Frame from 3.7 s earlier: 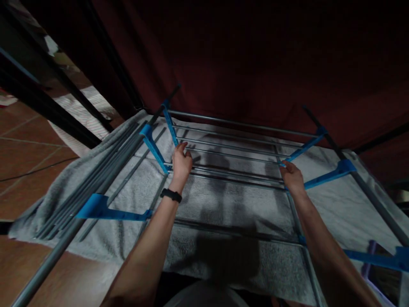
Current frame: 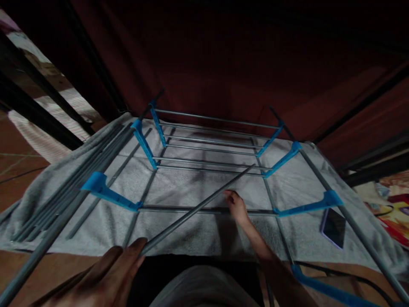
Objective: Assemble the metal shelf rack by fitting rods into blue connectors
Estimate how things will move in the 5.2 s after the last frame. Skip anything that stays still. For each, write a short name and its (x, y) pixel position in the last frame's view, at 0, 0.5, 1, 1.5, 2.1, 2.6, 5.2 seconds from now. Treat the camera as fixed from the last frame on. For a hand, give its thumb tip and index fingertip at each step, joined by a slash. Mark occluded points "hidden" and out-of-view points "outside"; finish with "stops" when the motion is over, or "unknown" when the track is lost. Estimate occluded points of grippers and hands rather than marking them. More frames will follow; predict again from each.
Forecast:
grey metal rod: hidden (193, 204) (206, 194) (207, 179) (205, 160) (204, 151) (216, 145)
right hand: (229, 198)/(223, 194) (234, 191)/(234, 189) (252, 173)/(251, 167) (262, 159)/(260, 159) (261, 161)/(258, 159) (310, 159)/(311, 150) (296, 149)/(294, 148)

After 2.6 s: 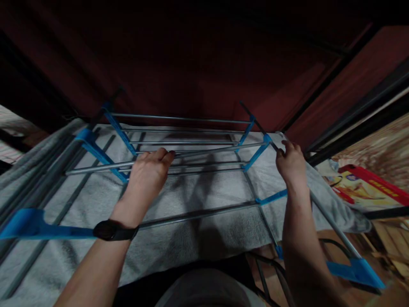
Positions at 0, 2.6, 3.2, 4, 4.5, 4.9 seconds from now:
grey metal rod: (179, 156) (192, 147) (198, 147) (201, 146) stops
left hand: (168, 161)/(175, 155) (189, 152)/(193, 148) (188, 153)/(192, 150) unknown
right hand: (280, 150)/(281, 142) (268, 142)/(268, 141) (208, 151)/(201, 147) (210, 149)/(202, 148) stops

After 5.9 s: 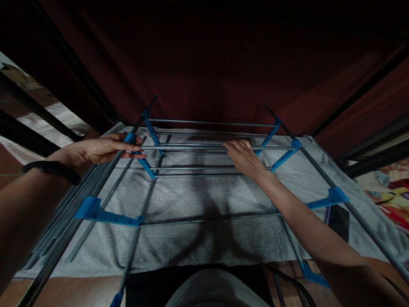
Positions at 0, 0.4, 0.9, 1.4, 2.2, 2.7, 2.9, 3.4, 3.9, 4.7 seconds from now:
left hand: (141, 151)/(141, 142) (140, 151)/(141, 142) (140, 142)/(141, 142) (138, 131)/(141, 138) stops
right hand: (232, 153)/(220, 146) (205, 152)/(193, 149) (203, 151)/(193, 150) (202, 150)/(195, 150) (201, 149)/(196, 150) (198, 148)/(197, 149) stops

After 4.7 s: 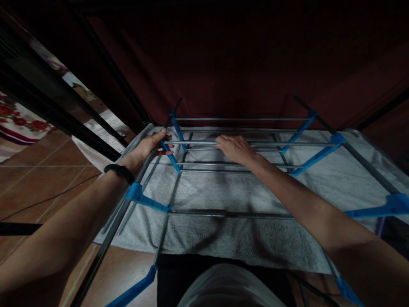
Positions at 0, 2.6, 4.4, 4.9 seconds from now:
left hand: (168, 129)/(169, 135) (155, 127)/(168, 137) (164, 126)/(170, 137) (141, 158)/(144, 163)
right hand: (217, 146)/(218, 147) (327, 139)/(332, 126) (224, 150)/(221, 143) (232, 222)/(227, 212)

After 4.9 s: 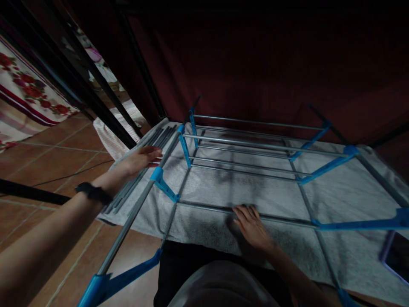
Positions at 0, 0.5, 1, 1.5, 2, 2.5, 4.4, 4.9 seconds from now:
left hand: (161, 146)/(161, 151) (203, 258)/(207, 252) (179, 209)/(174, 199) (177, 205)/(176, 199) (176, 205)/(176, 199) (177, 204)/(178, 198) (185, 210)/(172, 199) (184, 210)/(172, 200)

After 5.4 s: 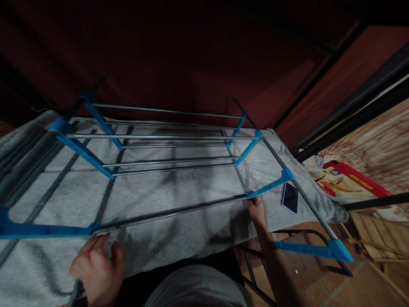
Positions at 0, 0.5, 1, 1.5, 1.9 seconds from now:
right hand: (249, 201)/(249, 193) (247, 199)/(248, 192) (247, 199)/(248, 192) (240, 214)/(242, 208) (182, 222)/(176, 215)

